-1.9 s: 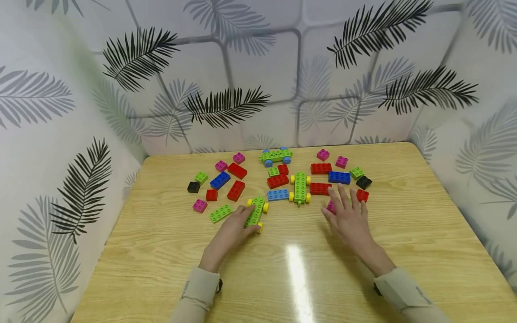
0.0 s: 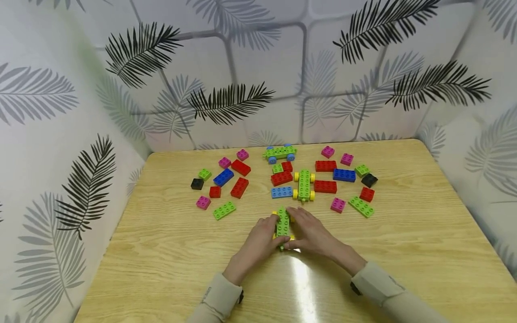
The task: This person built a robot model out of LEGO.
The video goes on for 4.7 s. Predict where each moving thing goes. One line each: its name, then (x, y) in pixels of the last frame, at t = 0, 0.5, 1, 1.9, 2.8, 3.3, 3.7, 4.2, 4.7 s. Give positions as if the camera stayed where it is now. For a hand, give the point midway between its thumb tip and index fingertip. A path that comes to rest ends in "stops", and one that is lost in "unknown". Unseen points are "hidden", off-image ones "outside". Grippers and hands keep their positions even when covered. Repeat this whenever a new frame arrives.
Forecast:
green LEGO car base with yellow wheels: (283, 226) (288, 228) (292, 230) stops
pink square LEGO brick: (203, 203) (203, 203) (203, 203) (203, 203) (203, 203) (201, 201) (209, 197) (229, 194) (249, 197)
left hand: (283, 222) (288, 225) (291, 224) (210, 193) (209, 196) (209, 197) (216, 194) (235, 191) (254, 194)
right hand: (285, 221) (289, 222) (292, 223) stops

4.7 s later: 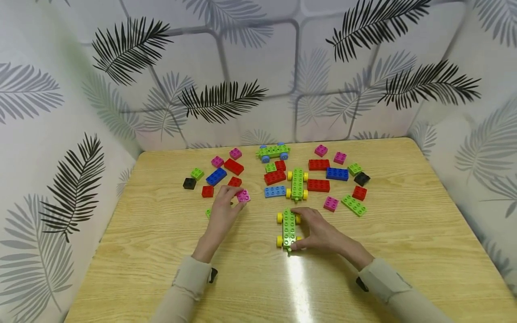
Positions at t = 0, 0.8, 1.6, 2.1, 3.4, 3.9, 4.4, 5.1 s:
pink square LEGO brick: (242, 196) (276, 213) (287, 219) stops
left hand: (247, 194) (278, 209) (287, 214) stops

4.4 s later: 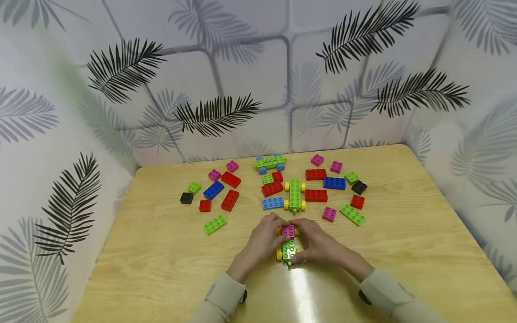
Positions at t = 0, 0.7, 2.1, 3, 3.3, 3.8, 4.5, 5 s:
left hand: (287, 225) (288, 226) (288, 228) (287, 227) (288, 228) (287, 227) (283, 225) (239, 216)

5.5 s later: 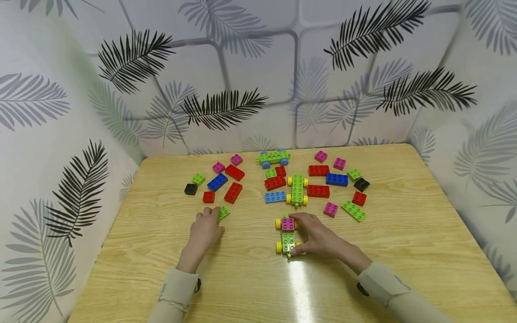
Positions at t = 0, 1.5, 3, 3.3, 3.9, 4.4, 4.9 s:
lime green flat 2x4 LEGO plate: (221, 214) (238, 220) (287, 223) stops
left hand: (227, 213) (243, 215) (288, 218) stops

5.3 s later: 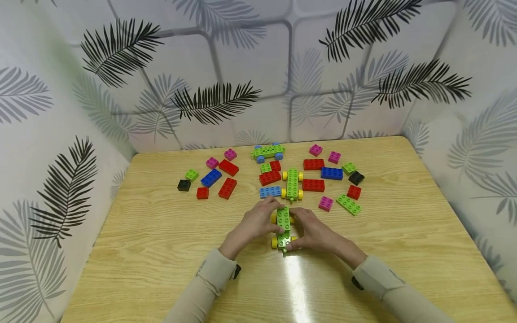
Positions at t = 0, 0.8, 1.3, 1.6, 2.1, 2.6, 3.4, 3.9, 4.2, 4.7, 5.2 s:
left hand: (284, 215) (284, 214) (284, 212) (286, 212) (286, 212) (286, 212) (286, 212) (274, 203) (231, 190) (213, 190) (214, 195)

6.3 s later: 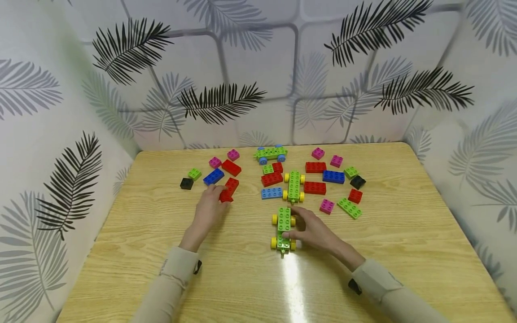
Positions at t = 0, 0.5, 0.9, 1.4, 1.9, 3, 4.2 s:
red square LEGO brick: (225, 196) (251, 195) (271, 202) (279, 207) (281, 210) stops
left hand: (232, 193) (257, 193) (276, 199) (282, 204) (284, 206) stops

